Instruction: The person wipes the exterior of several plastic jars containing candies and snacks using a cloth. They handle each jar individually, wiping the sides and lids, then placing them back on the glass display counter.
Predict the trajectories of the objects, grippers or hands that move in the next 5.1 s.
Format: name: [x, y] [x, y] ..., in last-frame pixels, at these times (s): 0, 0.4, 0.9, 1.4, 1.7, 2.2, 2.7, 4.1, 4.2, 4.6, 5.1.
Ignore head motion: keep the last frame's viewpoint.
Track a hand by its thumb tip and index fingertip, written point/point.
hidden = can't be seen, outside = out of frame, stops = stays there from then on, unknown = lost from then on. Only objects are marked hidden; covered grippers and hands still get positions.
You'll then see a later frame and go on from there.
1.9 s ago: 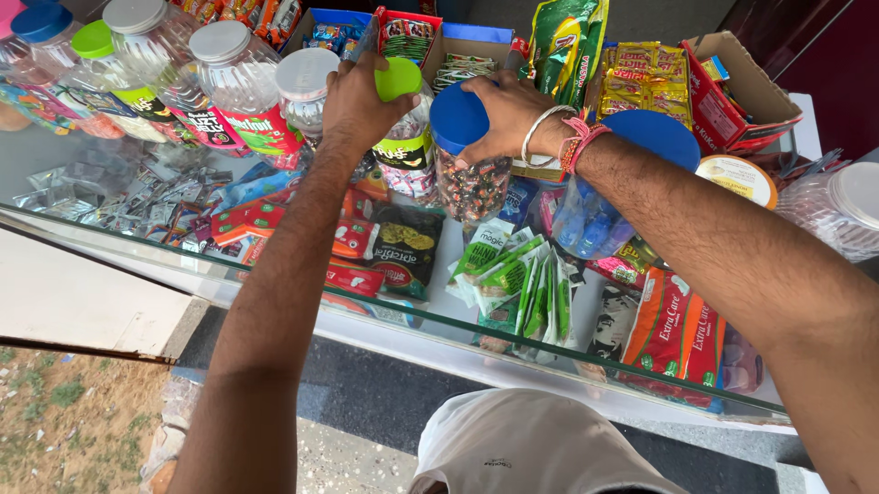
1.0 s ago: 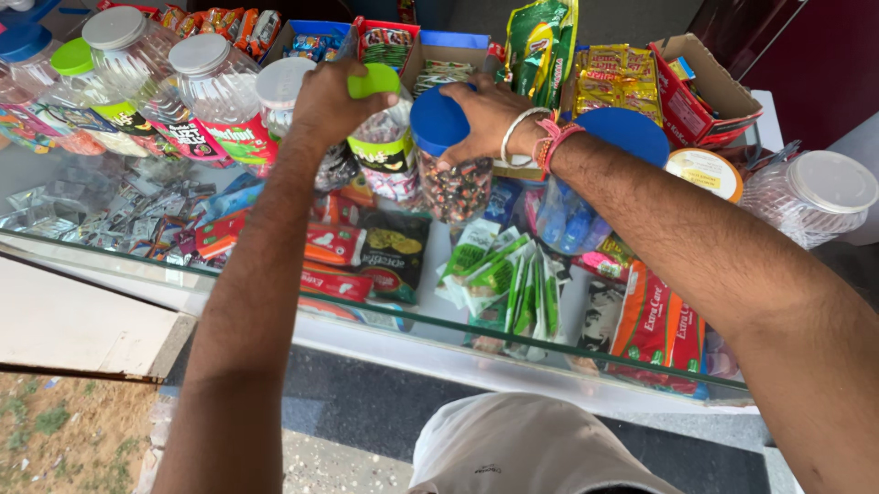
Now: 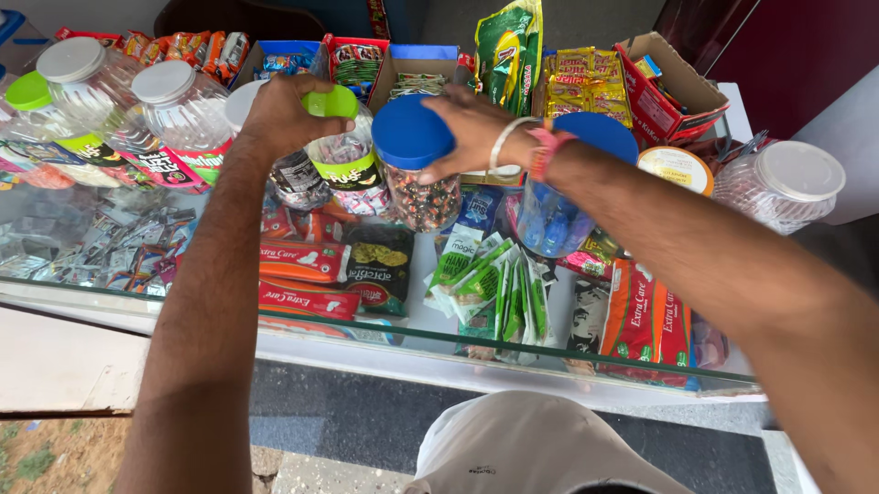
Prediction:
blue-lidded jar with blue contents: [571, 187] [559, 180] [497, 170] [503, 161] stops
orange-lidded jar: [657, 200] [657, 200] [657, 200] [652, 203] [649, 191] [584, 179] [572, 179] [573, 184] [575, 183] [583, 175] [583, 175]
clear ribbed jar with white lid: [773, 189] [773, 189] [773, 189] [773, 189] [773, 189] [773, 189] [746, 191] [636, 179] [635, 177] [639, 198] [686, 170]
white-lidded Centerfruit jar: [190, 123] [190, 123] [190, 123] [190, 123] [190, 123] [190, 123] [190, 123] [190, 123] [190, 123] [190, 123] [198, 156]
left hand: [349, 130]/[327, 87] [413, 163]/[392, 86] [408, 167]/[404, 79] [449, 187]/[442, 92] [499, 189]/[491, 99] [492, 185]/[488, 98] [560, 185]/[562, 106] [564, 184]/[564, 137] [565, 179]/[565, 137] [500, 171]/[497, 140] [209, 119]/[165, 82]
right hand: [426, 186]/[426, 96] [564, 197]/[556, 100] [501, 179]/[491, 94] [606, 194]/[604, 104] [639, 204]/[640, 130] [574, 189]/[574, 127] [713, 199]/[742, 116] [628, 174]/[642, 115] [627, 178]/[645, 110] [592, 155]/[619, 80] [315, 135]/[301, 69]

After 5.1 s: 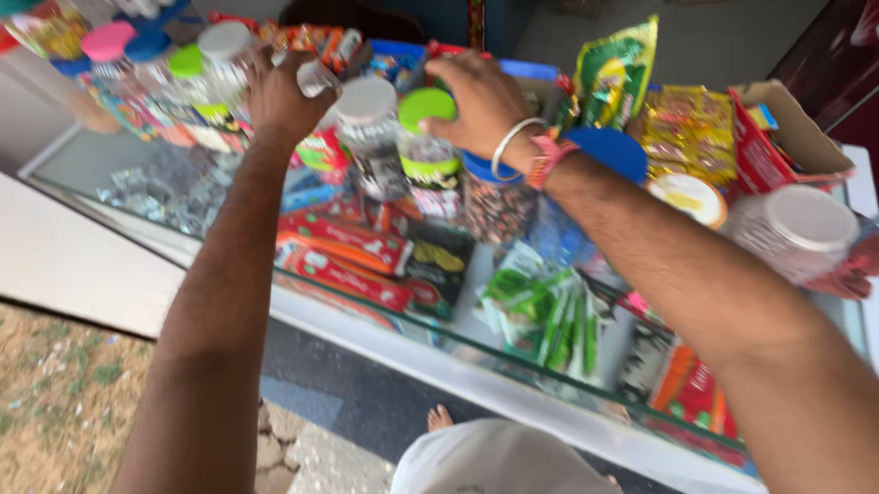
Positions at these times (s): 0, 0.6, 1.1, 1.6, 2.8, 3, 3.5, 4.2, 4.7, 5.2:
green-lidded Pulse candy jar: [430, 152] [456, 161] [456, 161] [450, 157] [434, 145] [433, 145] [457, 144] hidden hidden hidden
white-lidded jar with pink and black label: [242, 82] [242, 82] [242, 82] [242, 82] [265, 92] [268, 95] hidden hidden hidden hidden
left hand: [335, 94]/[309, 55] [323, 102]/[304, 61] [317, 102]/[298, 67] [318, 96]/[298, 65] [261, 62]/[236, 44] [265, 61]/[239, 34] [610, 251]/[609, 220] outside [846, 325]/[842, 298] [839, 282]/[842, 249]
right hand: [426, 128]/[431, 68] [374, 135]/[394, 76] [387, 149]/[400, 78] [413, 147]/[434, 89] [401, 154]/[419, 95] [409, 169]/[423, 112] [655, 246]/[700, 198] outside outside [851, 272]/[841, 252]

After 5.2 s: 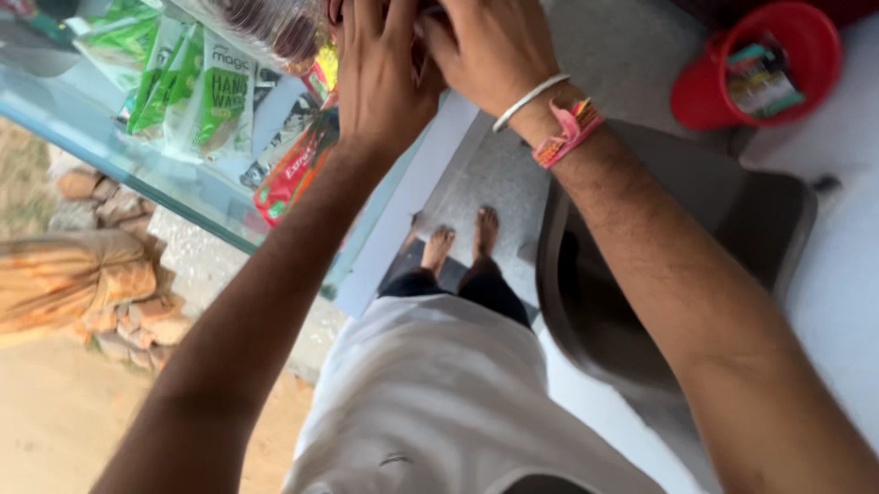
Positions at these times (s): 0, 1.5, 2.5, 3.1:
crumpled maroon cloth: [412, 34] outside [443, 37] [562, 51]
left hand: [426, 52]/outside [518, 51]/[454, 5] [466, 79]/[426, 68] [533, 214]/[501, 221]
right hand: [426, 35]/outside [460, 44]/outside [546, 66]/[499, 58] [573, 237]/[538, 221]

